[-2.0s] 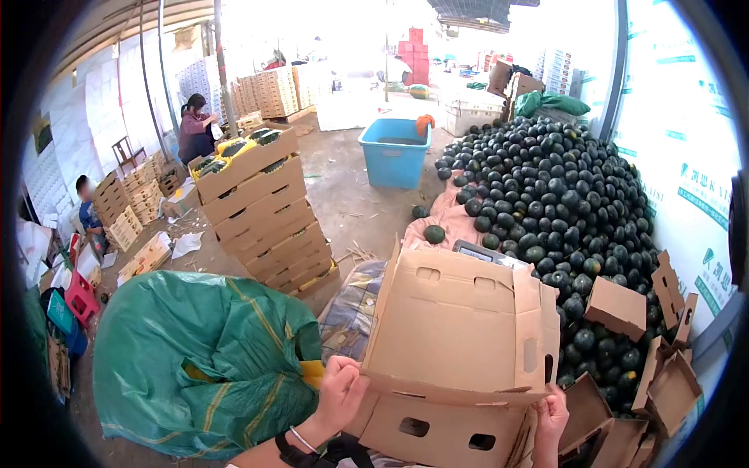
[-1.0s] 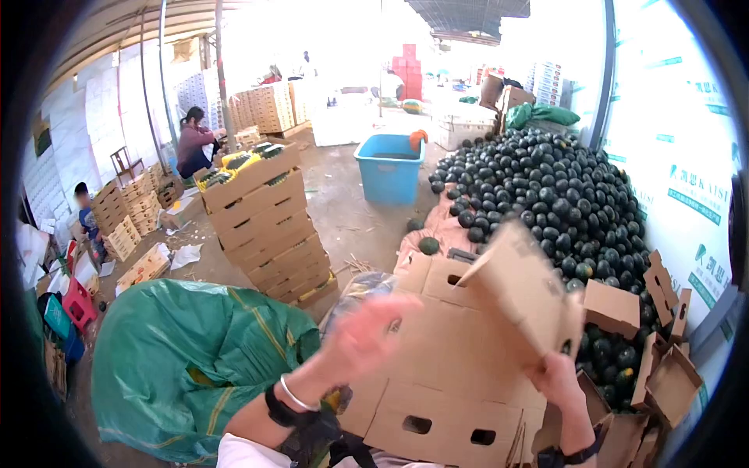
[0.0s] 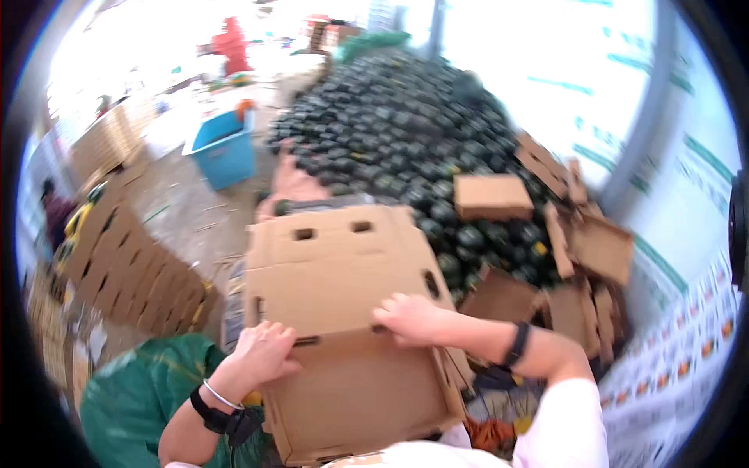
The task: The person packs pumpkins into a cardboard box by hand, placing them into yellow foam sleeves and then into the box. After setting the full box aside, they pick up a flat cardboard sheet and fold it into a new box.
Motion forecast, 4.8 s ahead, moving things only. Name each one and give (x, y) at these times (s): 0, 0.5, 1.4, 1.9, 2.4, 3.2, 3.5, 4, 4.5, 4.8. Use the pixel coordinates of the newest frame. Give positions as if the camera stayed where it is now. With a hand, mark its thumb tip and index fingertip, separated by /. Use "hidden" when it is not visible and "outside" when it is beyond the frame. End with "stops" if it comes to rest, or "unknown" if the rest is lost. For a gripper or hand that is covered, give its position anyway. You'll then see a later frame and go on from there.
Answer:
brown cardboard tray box: (357, 392) (582, 189) (525, 247) stops
brown cardboard tray box: (339, 281) (339, 281) (347, 321) (339, 323) (335, 328) (335, 368) (358, 376) (509, 228) hidden hidden
brown cardboard tray box: hidden hidden hidden (328, 236) (328, 236) (328, 236) (328, 236) (328, 236) (333, 314) (340, 314)
left hand: (291, 360)/(291, 334) (247, 349)/(226, 318) (266, 365)/(269, 350) (284, 424)/(281, 409) (320, 407)/(326, 393) (237, 330)/(248, 329) (265, 361)/(270, 338) (210, 307)/(201, 274) (298, 368)/(265, 326) (313, 375)/(312, 343)
right hand: (395, 337)/(389, 319) (520, 298)/(537, 283) (425, 324)/(419, 321) (446, 380)/(438, 362) (409, 376)/(398, 370) (423, 289)/(404, 302) (401, 329)/(396, 320) (547, 287)/(556, 279) (423, 332)/(426, 300) (436, 338)/(417, 328)

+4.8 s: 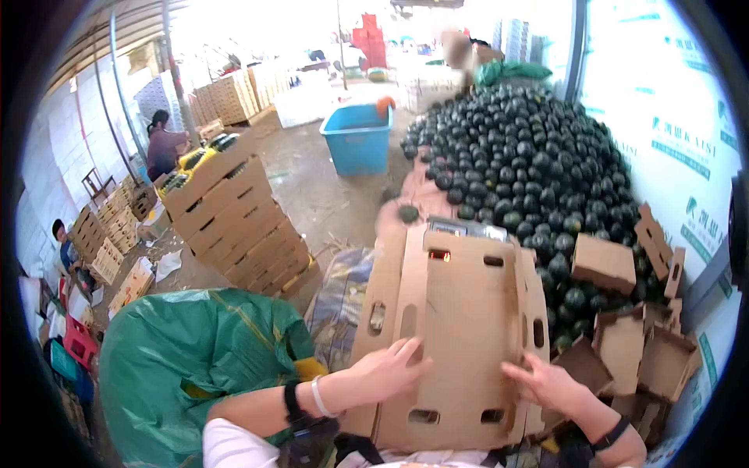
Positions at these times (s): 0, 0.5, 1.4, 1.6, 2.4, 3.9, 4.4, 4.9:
brown cardboard tray box: (462, 339) (449, 341) (462, 338) (508, 277) (435, 400) (688, 342) stops
brown cardboard tray box: (377, 316) (377, 316) (377, 316) (377, 316) (377, 316) (461, 349) (458, 369) (461, 356)
left hand: (410, 386)/(423, 357) (362, 415)/(366, 410) (414, 410)/(425, 401) (403, 345)/(408, 316) (357, 334)/(378, 338) (379, 387)/(400, 366) (372, 418)/(376, 407) (397, 421)/(407, 410)
right hand: (529, 386)/(518, 371) (523, 422)/(527, 409) (494, 416)/(490, 404) (536, 367)/(538, 362) (529, 344)/(517, 350) (530, 385)/(523, 372) (521, 431)/(521, 417) (497, 421)/(490, 414)

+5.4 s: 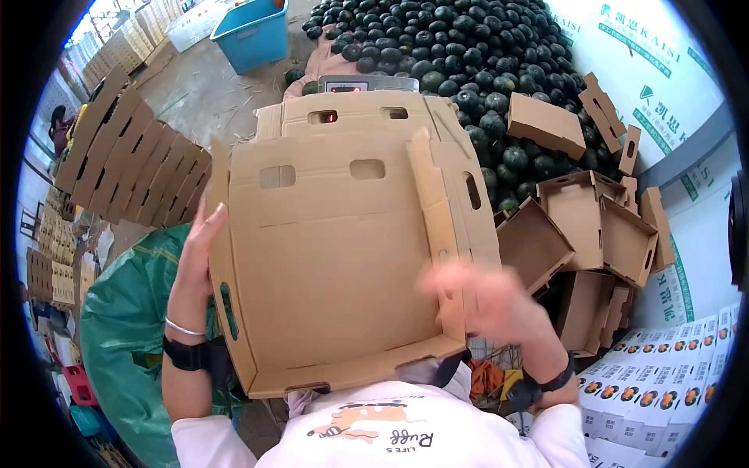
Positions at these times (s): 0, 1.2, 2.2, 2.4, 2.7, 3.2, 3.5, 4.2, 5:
brown cardboard tray box: (334, 269) (646, 145) (618, 149) stops
brown cardboard tray box: (374, 117) (374, 117) (367, 243) (363, 242) (361, 207) (420, 147) (348, 287) (367, 301) (625, 161)
brown cardboard tray box: hidden hidden hidden (370, 113) (370, 113) (370, 113) (370, 113) (370, 113) (366, 210)
left hand: (219, 205)/(233, 186) (222, 232)/(213, 194) (226, 273)/(225, 278) (267, 333)/(272, 319) (297, 295)/(309, 273) (199, 199)/(205, 163) (238, 228)/(250, 207) (298, 246)/(290, 229) (315, 286)/(291, 224)
right hand: (455, 294)/(450, 263) (592, 237)/(608, 230) (497, 247)/(497, 240) (470, 307)/(473, 280) (438, 286)/(433, 256) (452, 292)/(447, 279) (463, 206)/(445, 191) (420, 229)/(423, 221) (470, 256)/(498, 221)

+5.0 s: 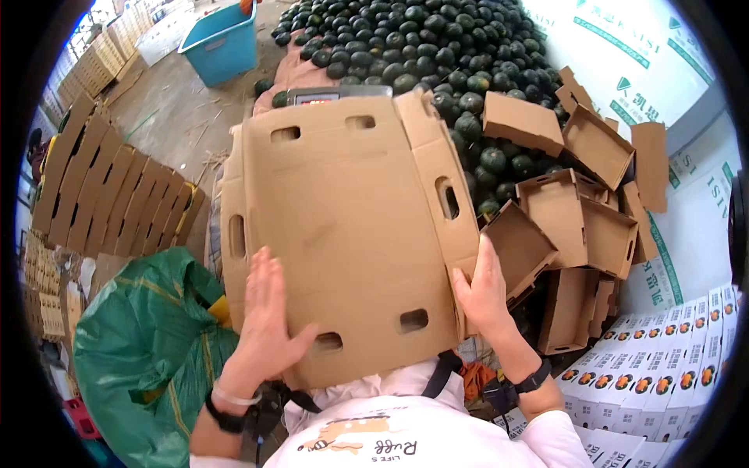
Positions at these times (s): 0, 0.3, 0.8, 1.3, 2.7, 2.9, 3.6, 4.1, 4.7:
brown cardboard tray box: (345, 234) (357, 241) (359, 237) (360, 237) (338, 231) (347, 246) (333, 309) (339, 337) (591, 132)
brown cardboard tray box: hidden (250, 231) (250, 231) (250, 231) (250, 231) (250, 231) (250, 231) (250, 231) (377, 245)
left hand: (301, 319)/(269, 260) (305, 310)/(289, 254) (297, 310)/(285, 253) (320, 300)/(311, 259) (287, 325)/(283, 316) (313, 357)/(320, 343) (214, 266)/(229, 248) (270, 303)/(272, 271) (254, 298)/(230, 258)
right hand: (455, 273)/(482, 235) (435, 263)/(461, 228) (450, 260)/(484, 232) (435, 266)/(448, 229) (433, 301)/(432, 267) (419, 323)/(412, 316) (437, 223)/(425, 228) (394, 275)/(397, 254) (488, 252)/(509, 235)

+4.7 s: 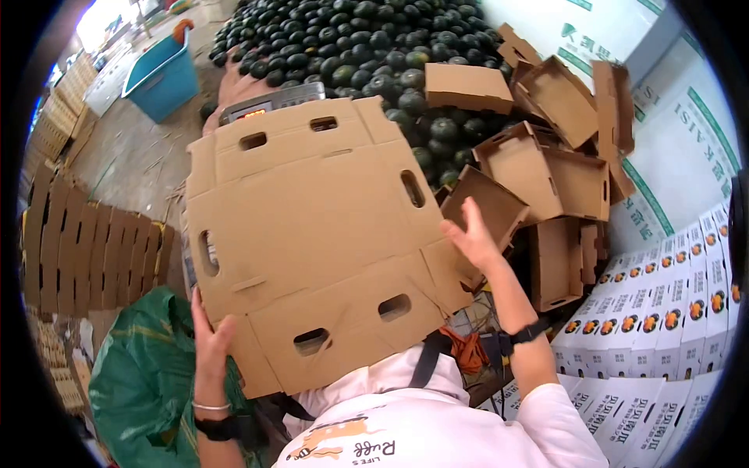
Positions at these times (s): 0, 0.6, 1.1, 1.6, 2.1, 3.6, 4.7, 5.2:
brown cardboard tray box: (322, 240) (304, 253) (297, 277) (292, 260) (281, 308) (613, 106) stops
brown cardboard tray box: hidden (266, 142) (266, 142) (266, 142) (266, 142) (296, 232) (305, 216) (292, 222)
left hand: (224, 318)/(197, 285) (261, 344)/(259, 303) (248, 402)/(241, 399) (288, 362)/(289, 344) (153, 294)/(158, 265) (237, 326)/(193, 283) (286, 332)/(254, 278) (249, 308)/(252, 289)
right hand: (447, 221)/(469, 200) (428, 256)/(404, 243) (441, 314)/(425, 302) (389, 322)/(372, 305) (384, 318)/(370, 300) (410, 243)/(433, 213) (430, 236)/(446, 202) (432, 251)/(422, 240)

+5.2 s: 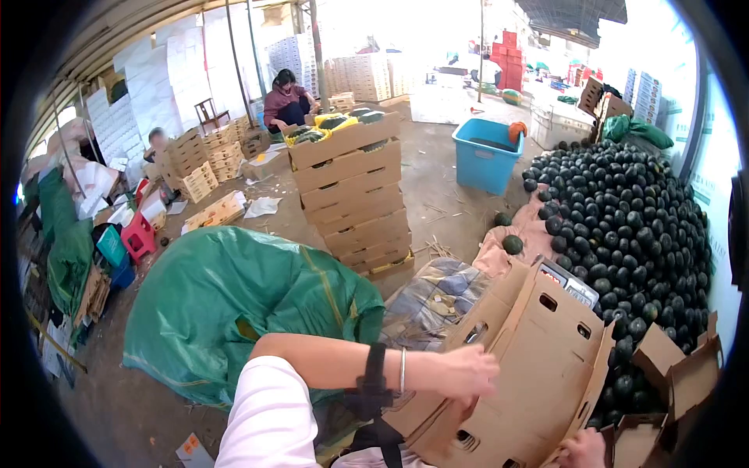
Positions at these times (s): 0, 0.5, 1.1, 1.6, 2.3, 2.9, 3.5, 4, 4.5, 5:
brown cardboard tray box: (532, 374) (513, 375) (583, 343) (475, 425) (498, 452) hidden hidden hidden hidden hidden
brown cardboard tray box: (474, 328) (474, 328) (474, 328) (474, 328) (474, 328) (527, 387) (548, 383) (523, 383) (522, 384) (507, 401)
left hand: (473, 393)/(487, 387) (423, 418)/(433, 403) (494, 372)/(515, 334) (465, 349)/(475, 337) (500, 369)/(524, 349) (440, 391)/(448, 340) (460, 401)/(479, 395) (403, 428)/(419, 423) (444, 442)/(460, 430) (452, 342)/(467, 317)
right hand: (564, 454)/(566, 444) (555, 460)/(560, 451) (567, 423)/(572, 414) (578, 414)/(573, 400) (567, 429)/(568, 426) (553, 445)/(579, 435) (568, 451)/(568, 442) outside/(546, 462) (506, 460)/(508, 452) (594, 419)/(609, 397)

